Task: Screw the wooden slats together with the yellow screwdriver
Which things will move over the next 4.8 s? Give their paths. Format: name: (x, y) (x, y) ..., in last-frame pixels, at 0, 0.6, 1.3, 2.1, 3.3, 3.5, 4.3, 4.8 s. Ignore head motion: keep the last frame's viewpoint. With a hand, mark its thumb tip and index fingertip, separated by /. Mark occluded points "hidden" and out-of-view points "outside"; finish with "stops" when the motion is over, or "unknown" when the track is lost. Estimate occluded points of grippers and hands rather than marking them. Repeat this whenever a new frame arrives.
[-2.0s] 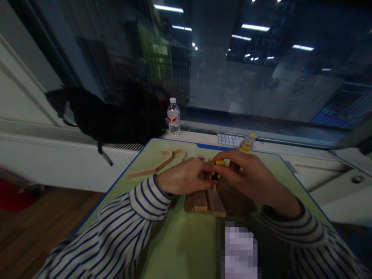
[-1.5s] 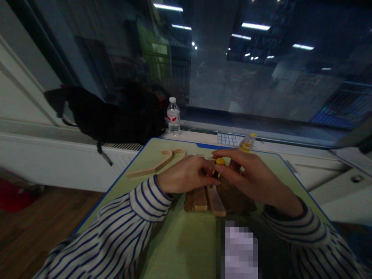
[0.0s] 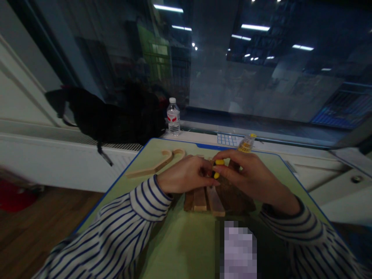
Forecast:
left hand: (218, 183)/(217, 178) (216, 181)/(211, 180) (213, 183)/(214, 184) (218, 182)/(211, 180) (214, 182)/(215, 182) (219, 183)/(216, 180) (215, 182)/(211, 184) (214, 183)/(213, 185)
right hand: (215, 169)/(211, 163) (221, 167)/(210, 162) (217, 169)/(212, 163) (224, 167)/(211, 154) (218, 170)/(214, 164) (218, 169)/(214, 164) (220, 168)/(211, 161) (217, 170)/(212, 163)

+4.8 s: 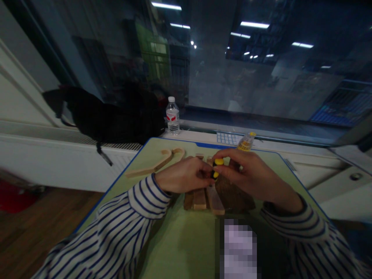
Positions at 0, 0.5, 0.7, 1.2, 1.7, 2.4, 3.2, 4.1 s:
yellow and black screwdriver: (217, 170) (217, 170) (218, 168) (215, 162) (213, 162) (212, 167) stops
left hand: (213, 182)/(212, 184) (205, 170)/(209, 172) (203, 179)/(209, 173) (211, 203)/(213, 196) (209, 203)/(211, 197) (209, 205)/(213, 200) stops

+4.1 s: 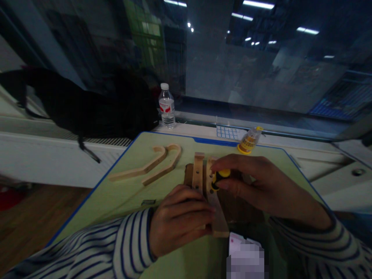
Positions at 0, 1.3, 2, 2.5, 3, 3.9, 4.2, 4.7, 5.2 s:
left hand: (213, 229)/(216, 221) (213, 227)/(217, 219) (213, 228)/(216, 220) (199, 241)/(214, 206) (219, 192)/(219, 176) (220, 191)/(220, 187) (218, 192)/(219, 181) (219, 190)/(221, 183) (218, 193)/(221, 181)
right hand: (222, 187)/(213, 173) (225, 186)/(210, 173) (222, 188)/(217, 173) (225, 185)/(214, 169) (235, 181)/(213, 169) (228, 184)/(219, 174) (229, 180)/(221, 167) (230, 175)/(217, 167) (226, 179)/(218, 169)

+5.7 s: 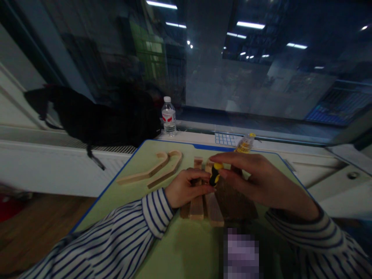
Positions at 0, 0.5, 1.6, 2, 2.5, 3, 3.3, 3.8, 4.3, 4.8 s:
right hand: (225, 175)/(208, 163) (222, 175)/(207, 167) (219, 173)/(217, 167) (222, 174)/(209, 162) (219, 178)/(211, 170) (215, 180)/(217, 171) (213, 178)/(216, 171) (219, 178)/(204, 169) (216, 181)/(212, 171) (216, 180)/(217, 172)

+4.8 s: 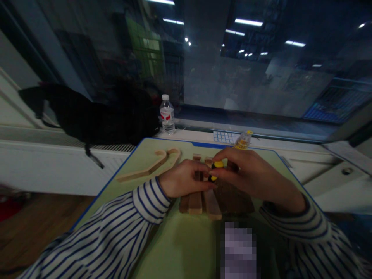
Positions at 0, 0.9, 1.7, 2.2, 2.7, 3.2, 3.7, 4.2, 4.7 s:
right hand: (213, 175)/(214, 168) (220, 173)/(207, 165) (222, 171)/(208, 165) (218, 174)/(214, 168) (218, 173)/(215, 166) (220, 174)/(206, 166) (216, 176)/(214, 169) (216, 172)/(217, 165) (219, 173)/(205, 164)

